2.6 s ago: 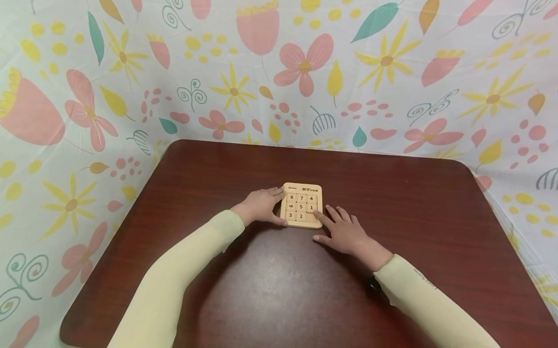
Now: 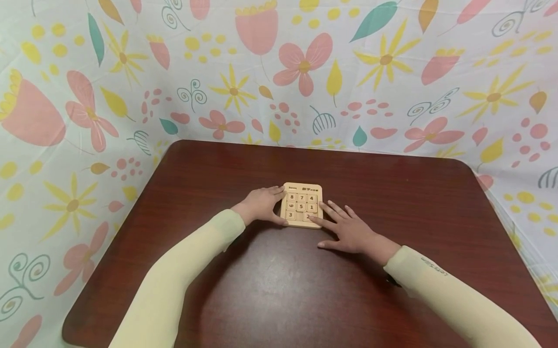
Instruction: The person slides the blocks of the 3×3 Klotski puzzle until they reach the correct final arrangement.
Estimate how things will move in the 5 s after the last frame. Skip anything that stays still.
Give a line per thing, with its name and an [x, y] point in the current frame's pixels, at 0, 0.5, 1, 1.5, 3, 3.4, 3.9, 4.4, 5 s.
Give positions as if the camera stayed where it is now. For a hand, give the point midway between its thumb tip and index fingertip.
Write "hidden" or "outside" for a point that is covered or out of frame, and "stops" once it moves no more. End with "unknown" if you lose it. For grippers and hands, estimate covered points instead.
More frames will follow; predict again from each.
wooden tile numbered 3: [290, 215] [290, 215] [290, 215] [290, 215] [291, 215] [294, 215] [297, 215] [299, 216] [302, 217]

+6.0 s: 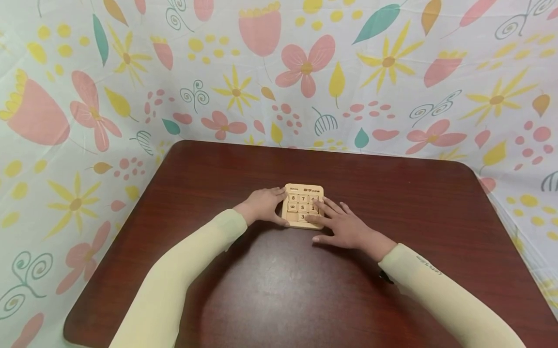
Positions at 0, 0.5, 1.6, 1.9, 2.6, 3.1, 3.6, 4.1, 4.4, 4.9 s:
right hand: [318, 228] [309, 219] unknown

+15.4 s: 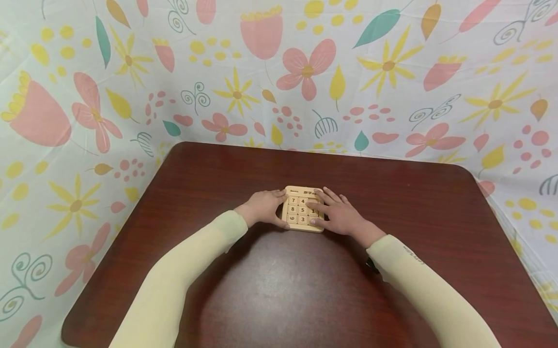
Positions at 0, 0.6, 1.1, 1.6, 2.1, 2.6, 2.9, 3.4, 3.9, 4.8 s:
right hand: [318, 212] [321, 211] [326, 218] [327, 222] [325, 224] [324, 225] [323, 224] [323, 222] [323, 220] [322, 216]

